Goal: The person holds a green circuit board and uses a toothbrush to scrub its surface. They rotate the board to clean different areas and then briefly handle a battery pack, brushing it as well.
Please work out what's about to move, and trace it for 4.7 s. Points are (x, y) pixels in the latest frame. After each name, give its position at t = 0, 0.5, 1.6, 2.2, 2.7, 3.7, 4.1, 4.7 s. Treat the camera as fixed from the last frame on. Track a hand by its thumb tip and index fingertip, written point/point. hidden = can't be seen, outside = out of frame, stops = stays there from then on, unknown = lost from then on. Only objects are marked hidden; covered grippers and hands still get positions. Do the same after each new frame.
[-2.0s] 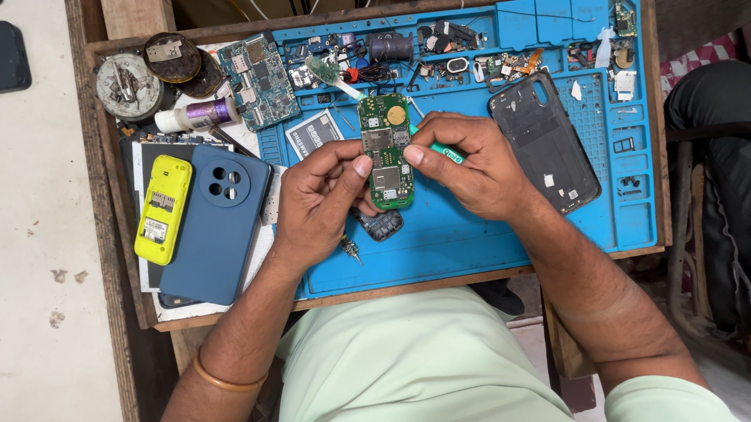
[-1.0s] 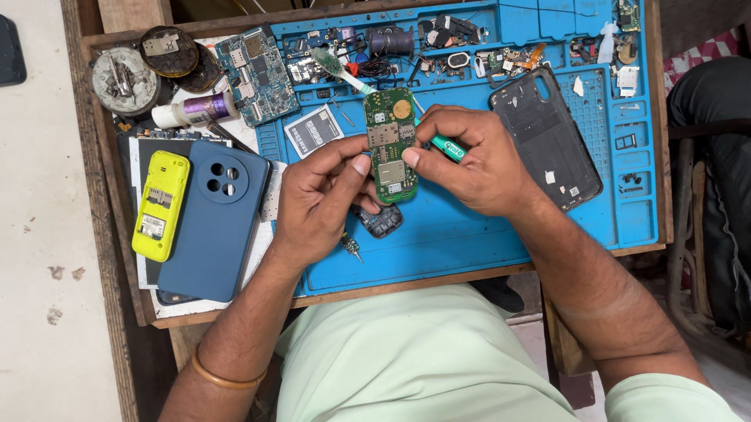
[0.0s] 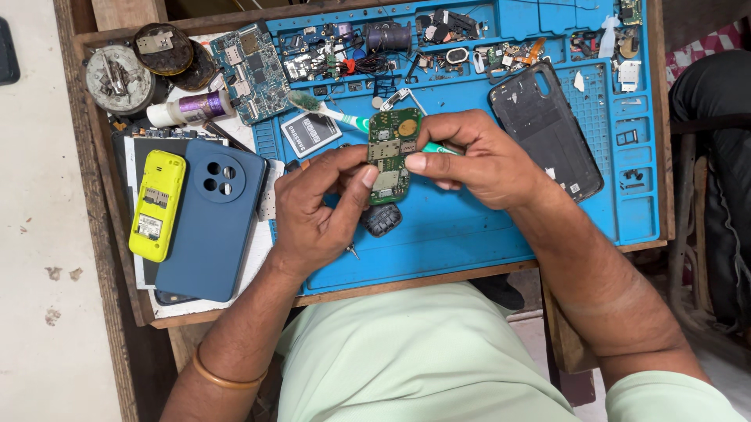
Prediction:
green circuit board: (392, 154) (368, 139) (376, 145) (371, 143) (377, 147) (365, 140) (365, 140) (347, 131)
green and white toothbrush: (363, 124) (333, 121) (342, 130) (335, 131) (343, 126) (395, 145) (400, 143) (380, 120)
left hand: (371, 173)/(372, 153) (349, 159)/(356, 137) (356, 165)/(364, 144) (350, 160)/(358, 144) (360, 170)/(363, 151) (344, 158)/(352, 143) (346, 164)/(349, 142) (335, 153)/(335, 143)
right hand: (417, 162)/(412, 168) (411, 166)/(402, 170) (411, 186)/(404, 183) (409, 186)/(400, 181) (407, 186)/(409, 182) (410, 182)/(401, 178) (411, 177)/(403, 174) (400, 166)/(392, 159)

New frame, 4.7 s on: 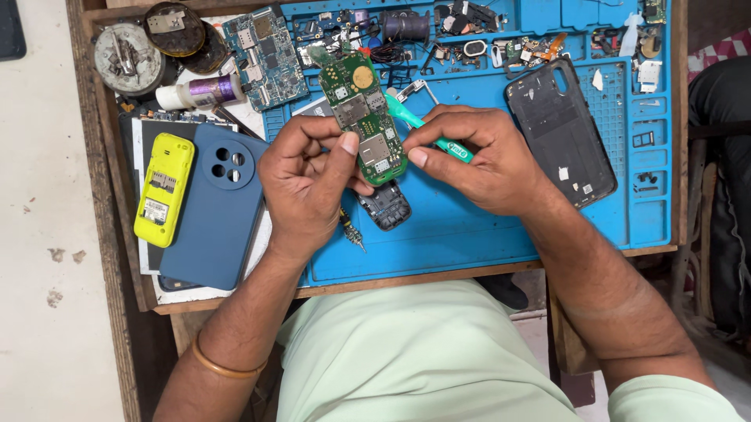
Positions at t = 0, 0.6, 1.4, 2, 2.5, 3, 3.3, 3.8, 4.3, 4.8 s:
green circuit board: (363, 118) (363, 116) (386, 131) (395, 137) (398, 136) (398, 133) (399, 133) (399, 135) (388, 132) (387, 129)
green and white toothbrush: (397, 109) (397, 110) (412, 69) (408, 75) (411, 75) (411, 78) (407, 78) (402, 83) (401, 77) (412, 75)
left hand: (349, 140)/(349, 130) (349, 138)/(347, 130) (376, 155)/(371, 140) (385, 167)/(380, 149) (387, 168)/(382, 150) (389, 169)/(385, 153) (391, 169)/(385, 156) (391, 171)/(387, 157) (379, 158)/(374, 145) (371, 150)/(372, 135)
right hand: (415, 158)/(407, 150) (413, 159)/(408, 151) (408, 146)/(416, 124) (408, 151)/(422, 130) (407, 152)/(424, 132) (409, 153)/(423, 133) (410, 151)/(422, 132) (410, 153)/(421, 134) (423, 145)/(415, 125) (413, 145)/(418, 125)

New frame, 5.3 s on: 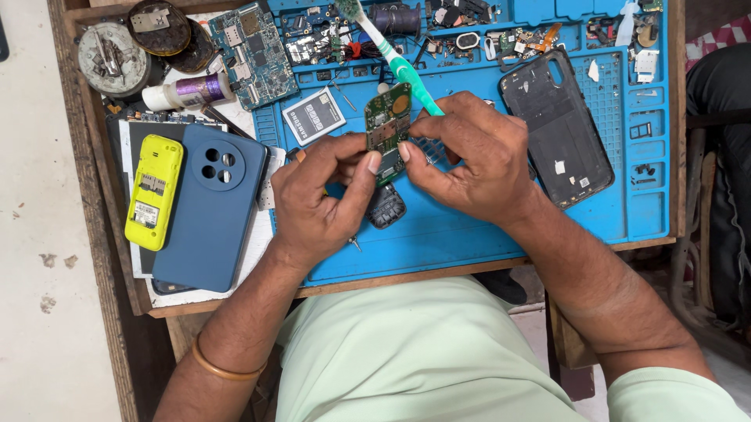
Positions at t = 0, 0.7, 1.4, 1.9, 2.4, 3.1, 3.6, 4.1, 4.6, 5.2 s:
green and white toothbrush: (404, 70) (410, 70) (408, 70) (388, 82) (387, 84) (395, 74) (402, 80) (407, 79) (397, 73) (395, 76)
left hand: (375, 159)/(369, 140) (370, 157)/(366, 136) (367, 156)/(369, 140) (372, 160)/(367, 144) (377, 164)/(368, 146) (374, 157)/(369, 141) (357, 143)/(361, 126) (367, 152)/(366, 136) (373, 156)/(368, 139) (377, 158)/(371, 142)

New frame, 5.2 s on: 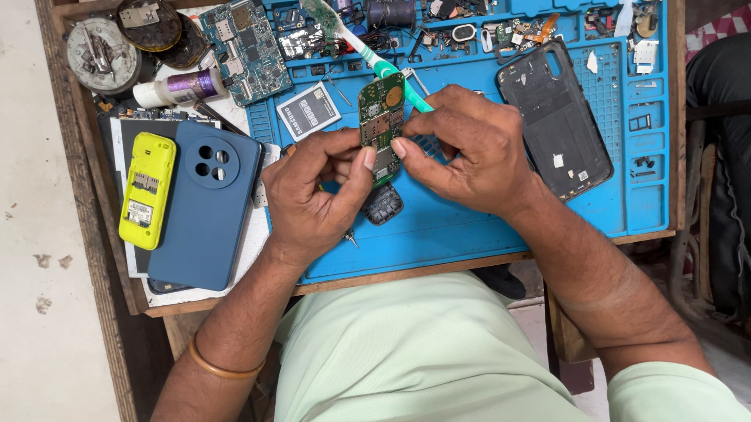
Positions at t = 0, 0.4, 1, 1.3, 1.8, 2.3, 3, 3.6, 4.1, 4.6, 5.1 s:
green circuit board: (380, 127) (379, 126) (380, 128) (380, 127) (377, 123) (376, 120) (374, 118) (371, 124) (364, 123) (364, 121) (357, 112)
green and white toothbrush: (387, 70) (384, 69) (383, 71) (381, 70) (400, 76) (362, 77) (360, 69) (395, 65) (390, 72) (388, 74) (387, 100)
left hand: (370, 154)/(364, 138) (370, 155)/(364, 137) (369, 153)/(363, 136) (369, 153)/(363, 136) (355, 144)/(359, 126) (348, 135)/(361, 121) (344, 134)/(359, 118) (361, 149)/(358, 132) (357, 148)/(349, 137) (354, 146)/(344, 138) (339, 129)/(337, 124)
right hand: (398, 144)/(413, 131) (402, 141)/(413, 128) (398, 144)/(412, 131) (397, 144)/(412, 131) (402, 135)/(412, 127) (395, 143)/(401, 134) (390, 142)/(397, 130) (406, 126)/(408, 119) (408, 137)/(404, 118) (406, 133)/(401, 119) (407, 141)/(398, 136)

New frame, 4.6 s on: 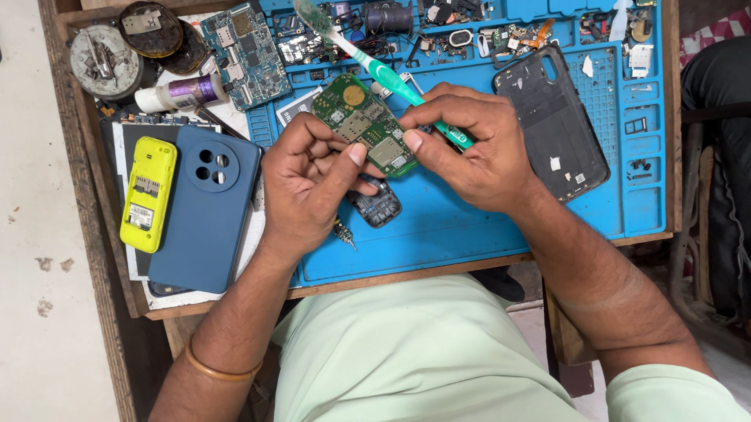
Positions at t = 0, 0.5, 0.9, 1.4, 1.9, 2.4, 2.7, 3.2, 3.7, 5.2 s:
green circuit board: (366, 125) (359, 116) (371, 124) (382, 132) (373, 129) (396, 144) (395, 143) (388, 134) (385, 138) (395, 158)
green and white toothbrush: (390, 79) (389, 104) (403, 125) (347, 113) (332, 111) (377, 88) (370, 88) (385, 76) (357, 85) (409, 62)
left hand: (356, 149)/(346, 141) (341, 132)/(339, 128) (350, 145)/(351, 129) (361, 156)/(360, 133) (353, 149)/(354, 128) (373, 161)/(378, 141) (369, 158)/(377, 135) (369, 153)/(378, 134) (361, 148)/(373, 138) (374, 161)/(375, 150)
right hand: (408, 137)/(402, 123) (409, 145)/(400, 140) (403, 165)/(406, 159) (407, 174)/(413, 169) (414, 169)/(408, 172) (414, 159)/(412, 146) (417, 153)/(410, 143) (410, 143)/(410, 134) (410, 149)/(411, 151) (433, 134)/(435, 121)

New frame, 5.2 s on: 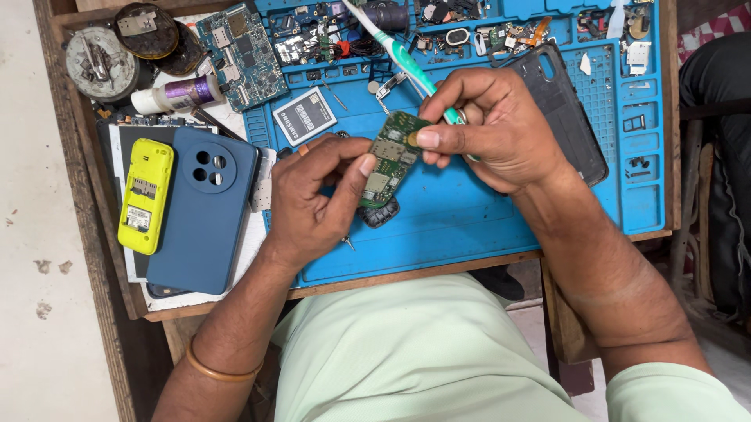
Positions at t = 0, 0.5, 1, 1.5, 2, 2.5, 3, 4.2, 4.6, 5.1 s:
green circuit board: (391, 157) (391, 159) (394, 171) (396, 168) (393, 168) (397, 177) (400, 176) (328, 110) (347, 114) (348, 111)
green and white toothbrush: (404, 61) (406, 63) (401, 74) (404, 71) (402, 71) (405, 74) (409, 63) (477, 82) (381, 62) (390, 56)
left hand: (370, 160)/(371, 149) (369, 162)/(372, 151) (379, 171)/(381, 167) (379, 171)/(381, 164) (375, 169)/(379, 162) (383, 176)/(386, 168) (387, 178)/(388, 168) (303, 123)/(312, 107) (320, 131)/(331, 107) (322, 136)/(335, 109)
right hand: (429, 133)/(431, 120) (434, 126)/(429, 118) (418, 148)/(420, 131) (416, 147)/(416, 135) (428, 139)/(413, 128) (410, 162)/(429, 145) (407, 152)/(430, 144) (404, 143)/(410, 129) (375, 160)/(379, 117) (372, 190)/(376, 99)

